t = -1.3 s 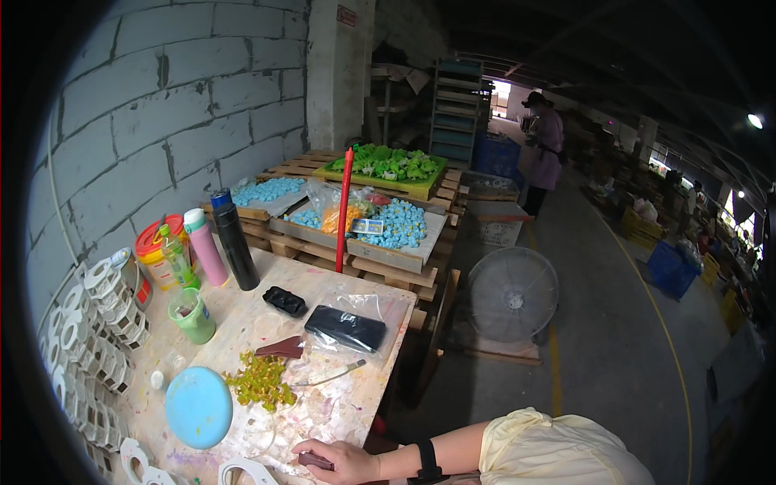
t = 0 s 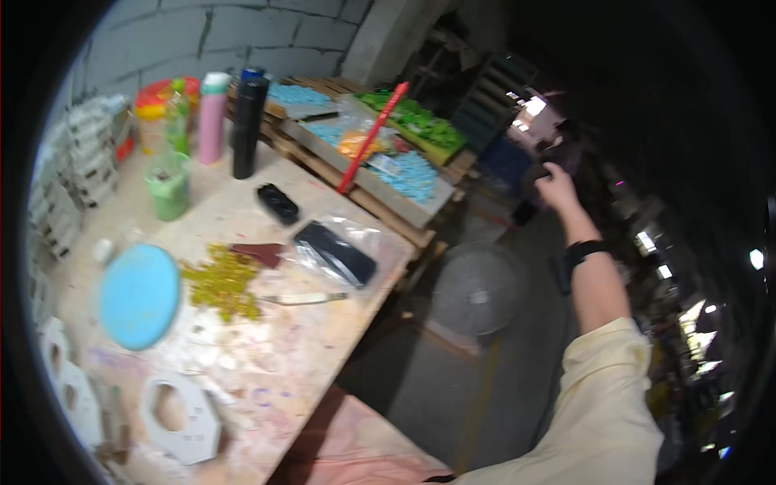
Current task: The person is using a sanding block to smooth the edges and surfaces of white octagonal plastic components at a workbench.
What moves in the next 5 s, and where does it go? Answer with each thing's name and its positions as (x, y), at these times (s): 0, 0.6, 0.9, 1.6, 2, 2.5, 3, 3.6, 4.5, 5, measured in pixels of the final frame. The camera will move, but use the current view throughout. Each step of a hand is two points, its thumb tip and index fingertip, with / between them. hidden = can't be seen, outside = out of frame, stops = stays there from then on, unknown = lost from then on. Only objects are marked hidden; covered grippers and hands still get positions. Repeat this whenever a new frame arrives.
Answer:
dark reddish-brown sanding block: (541, 173) (273, 386) (272, 381) (274, 386) (272, 385) (296, 396) (301, 362) (270, 391) hidden hidden
white octagonal plastic component: (182, 418) (182, 418) (182, 418) (182, 418) (182, 418) (182, 418) (182, 418) (182, 418) (188, 436) (157, 430)
right hand: (542, 180)/(544, 165) (267, 391)/(251, 368) (267, 389)/(253, 366) (268, 391)/(256, 370) (265, 392)/(252, 368) (279, 396)/(266, 379) (295, 366)/(284, 347) (264, 398)/(251, 374) (231, 451)/(204, 424) (212, 460)/(194, 443)

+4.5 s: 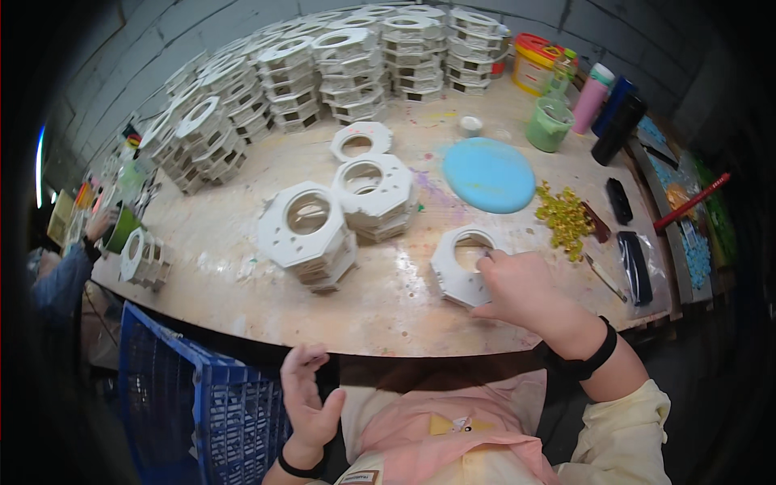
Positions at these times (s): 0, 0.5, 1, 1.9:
dark reddish-brown sanding block: hidden hidden (475, 365) (454, 376)
white octagonal plastic component: (468, 268) (449, 240) (421, 333) (380, 361)
left hand: (343, 390)/(301, 344) (365, 347)/(361, 315) (413, 364)/(406, 325) (417, 403)/(392, 354)
right hand: (480, 307)/(488, 274) (459, 298)/(466, 276) (452, 389)/(460, 346) (457, 378)/(448, 353)

